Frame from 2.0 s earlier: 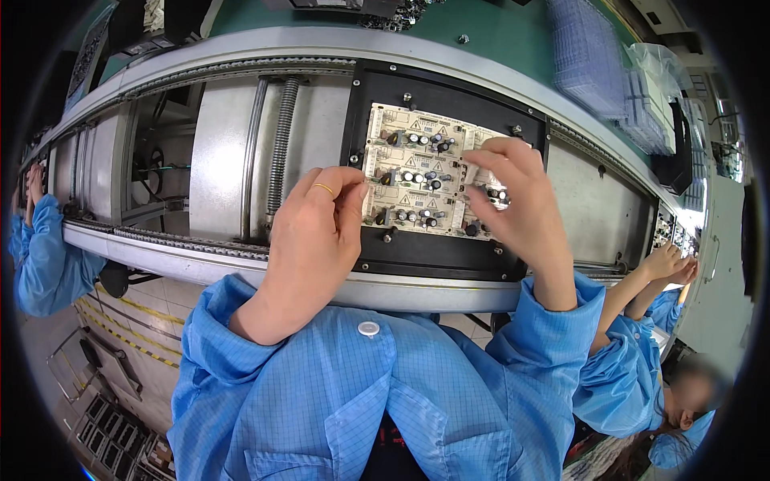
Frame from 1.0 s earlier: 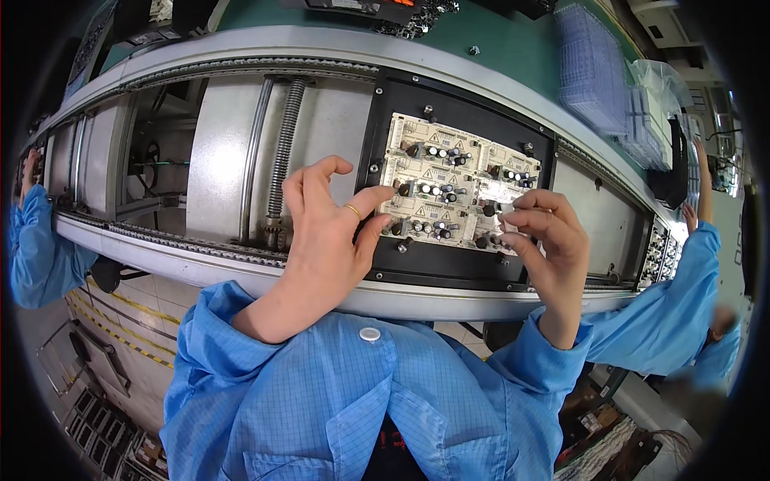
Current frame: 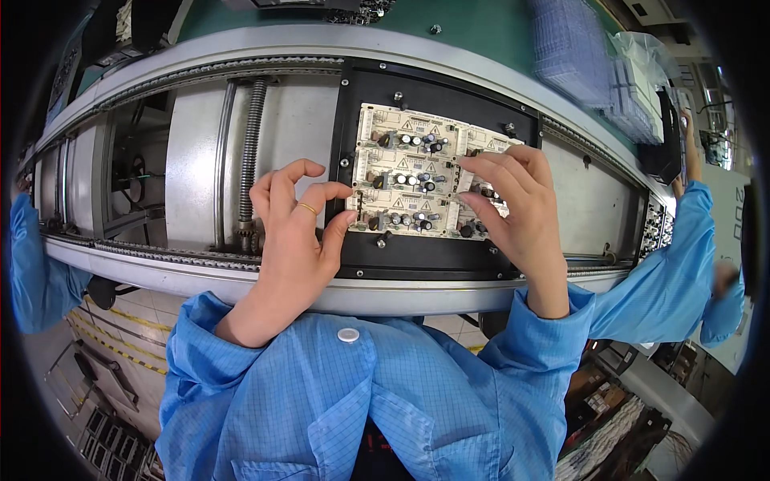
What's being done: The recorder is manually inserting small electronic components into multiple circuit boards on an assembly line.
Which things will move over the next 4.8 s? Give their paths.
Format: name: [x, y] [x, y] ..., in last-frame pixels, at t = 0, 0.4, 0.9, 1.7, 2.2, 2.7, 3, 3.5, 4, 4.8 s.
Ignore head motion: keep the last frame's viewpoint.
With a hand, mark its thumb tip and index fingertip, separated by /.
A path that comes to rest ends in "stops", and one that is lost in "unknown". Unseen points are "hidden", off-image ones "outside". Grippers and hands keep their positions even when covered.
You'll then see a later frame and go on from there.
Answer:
black pallet with circuit board panel: [436, 172] [436, 172] [436, 172] [436, 172] [436, 172] [436, 172] [436, 172] [473, 166] [362, 168] [365, 177]
white plastic connector: [463, 179] [460, 180] [378, 175] stops
white plastic connector: [351, 202] [358, 208] [366, 217] [390, 224] [414, 210] [411, 212] [410, 211] [410, 193] [271, 213] [271, 213]
right hand: [473, 196]/[471, 163] [466, 199]/[462, 163] [476, 206]/[485, 168] [393, 258]/[384, 247] [426, 226]/[424, 193] [419, 223]/[402, 193] [419, 223]/[400, 195] [429, 203]/[418, 170] outside outside

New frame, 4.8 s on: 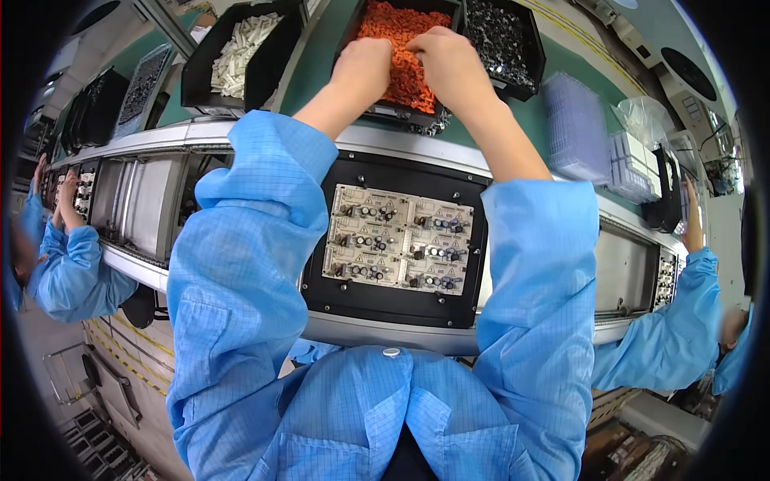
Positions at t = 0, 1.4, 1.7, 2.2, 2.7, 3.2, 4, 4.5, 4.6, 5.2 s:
small orange component: hidden [356, 177] [357, 184] [363, 188] [369, 191] [375, 195] stops
small orange component: hidden hidden hidden hidden hidden hidden [440, 233] [441, 235] [440, 234] [470, 235]
left hand: [378, 67]/[379, 62] [353, 180]/[356, 172] [355, 186]/[357, 178] [368, 193]/[369, 187] [370, 188]/[369, 185] [366, 54]/[364, 47] [372, 58]/[364, 56] [380, 59]/[377, 55] [377, 73]/[374, 68] [374, 234]/[378, 223]
right hand: [428, 58]/[417, 46] [444, 206]/[434, 184] [441, 207]/[431, 188] [426, 86]/[423, 76] [411, 62]/[410, 57] [411, 35]/[407, 36] [444, 241]/[442, 222] [446, 242]/[444, 228] [445, 242]/[443, 228] [418, 63]/[415, 61]

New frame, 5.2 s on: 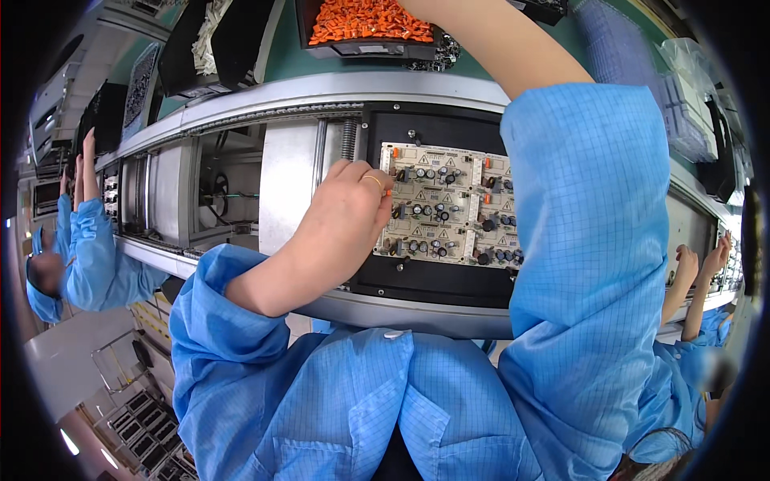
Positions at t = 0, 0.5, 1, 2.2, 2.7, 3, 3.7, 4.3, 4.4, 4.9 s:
small orange component: [390, 192] [404, 186] [419, 179] stops
small orange component: hidden hidden hidden [499, 240] [511, 224] [522, 223] [526, 223] [519, 225] stops
small orange component: hidden hidden hidden hidden [415, 89] [405, 124] [429, 212] [430, 216] [430, 217] [422, 216]
left hand: [382, 201]/[385, 188] [391, 201]/[400, 188] [385, 72]/[389, 71] outside [410, 95]/[406, 85] [402, 132]/[405, 118] [422, 220]/[427, 206] [422, 226]/[425, 216] [423, 227]/[426, 217] [365, 187]/[375, 172]
right hand: outside outside outside [507, 247]/[510, 237] [518, 229]/[531, 217] [525, 228]/[547, 218] [529, 231]/[553, 218] [581, 264]/[603, 259] [582, 266]/[605, 262] [587, 273]/[598, 266]

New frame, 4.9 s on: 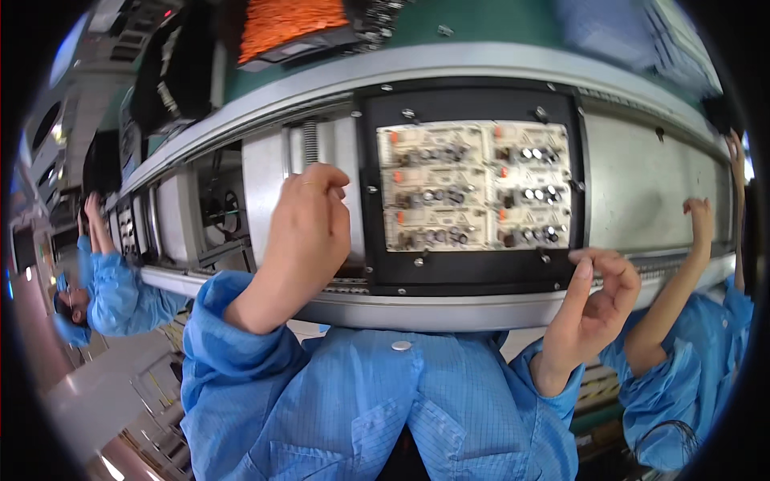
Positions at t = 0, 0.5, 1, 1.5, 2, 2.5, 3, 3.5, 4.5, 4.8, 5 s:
black pallet with circuit board panel: [476, 186] [569, 235] [666, 217] [688, 252] [704, 229] stops
black pallet with circuit board panel: [126, 228] [126, 228] [126, 228] [141, 234] [167, 230] [254, 211] [324, 199] stops
left hand: [338, 195]/[347, 179] [463, 221]/[488, 206] [190, 202]/[185, 204] [194, 224]/[192, 231] [218, 250]/[217, 265] [285, 316]/[282, 306] [218, 70]/[219, 63] [220, 70]/[221, 64] [289, 165]/[284, 169] stops
right hand: [588, 265]/[600, 257] [457, 297]/[456, 280] [592, 257]/[602, 245] [581, 251]/[592, 230] [295, 12]/[281, 8] outside [475, 79]/[455, 44] [506, 51]/[503, 34] [475, 16]/[468, 5] outside outside

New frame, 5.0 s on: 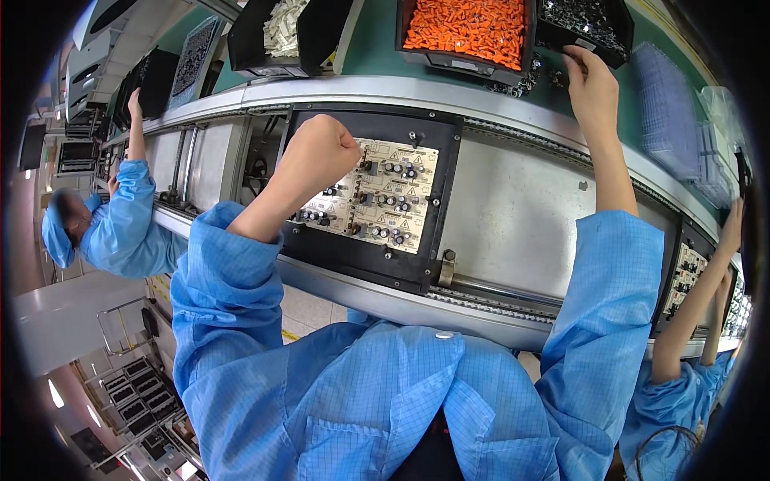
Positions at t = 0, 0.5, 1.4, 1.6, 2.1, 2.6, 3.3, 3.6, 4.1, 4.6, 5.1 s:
small black and metal component: hidden [569, 87] [462, 172] [444, 159] [435, 150] hidden hidden hidden hidden hidden hidden
small orange component: hidden hidden hidden hidden hidden hidden [362, 181] [368, 179] [381, 151] [397, 153] [412, 155]
small black and metal component: hidden hidden hidden hidden hidden hidden [541, 87] [553, 122] [526, 152] [528, 157] [464, 200]
left hand: [358, 151]/[346, 154] [350, 154]/[339, 159] [441, 34]/[438, 30] [438, 27]/[441, 29] [442, 14]/[443, 9] [437, 13]/[444, 3] [357, 186]/[359, 177] [364, 184]/[363, 172] [381, 155]/[379, 147] [391, 152]/[388, 151] [413, 119]/[409, 109]
right hand: [568, 57]/[568, 48] [572, 89]/[573, 83] [467, 179]/[464, 171] [454, 164]/[442, 146] [450, 160]/[436, 138] [551, 93]/[545, 77] [549, 96]/[545, 86] [557, 128]/[552, 114] [534, 156]/[525, 147] [538, 160]/[525, 149] [480, 206]/[468, 189]

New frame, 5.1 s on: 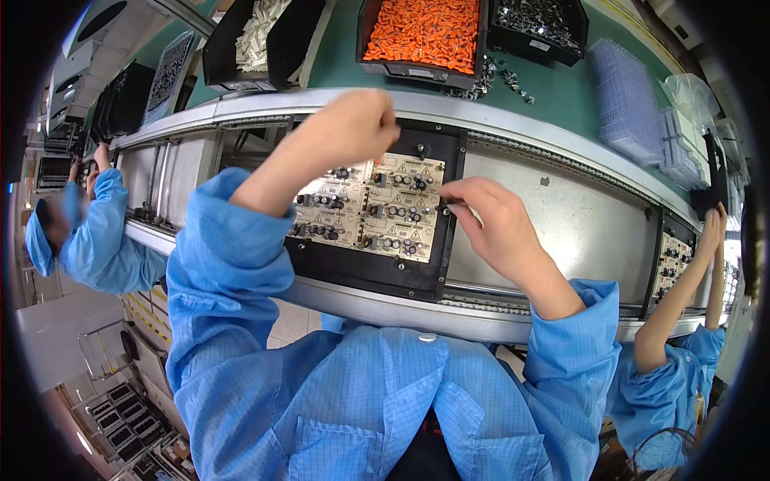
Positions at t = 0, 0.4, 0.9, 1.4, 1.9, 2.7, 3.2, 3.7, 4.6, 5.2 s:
small black and metal component: [444, 201] [426, 184] [438, 174] hidden hidden hidden hidden hidden hidden hidden
white plastic connector: hidden hidden hidden hidden [258, 36] [381, 194] [378, 193] [391, 199] [413, 210] [413, 210]
small black and metal component: hidden hidden hidden hidden hidden hidden [532, 66] [498, 216] [473, 234] hidden
left hand: [392, 126]/[387, 117] [407, 38]/[409, 34] outside [259, 39]/[250, 39] [259, 28]/[256, 27] [376, 203]/[375, 198] [373, 200]/[371, 194] [386, 198]/[382, 193] [251, 49]/[241, 50] [304, 117]/[311, 94]
right hand: [460, 206]/[448, 190] [445, 200]/[429, 179] [460, 190]/[443, 173] [523, 83]/[521, 66] [514, 72]/[506, 61] [516, 68]/[508, 55] [536, 73]/[531, 57] [505, 215]/[505, 199] [486, 247]/[476, 230] [530, 148]/[529, 134]

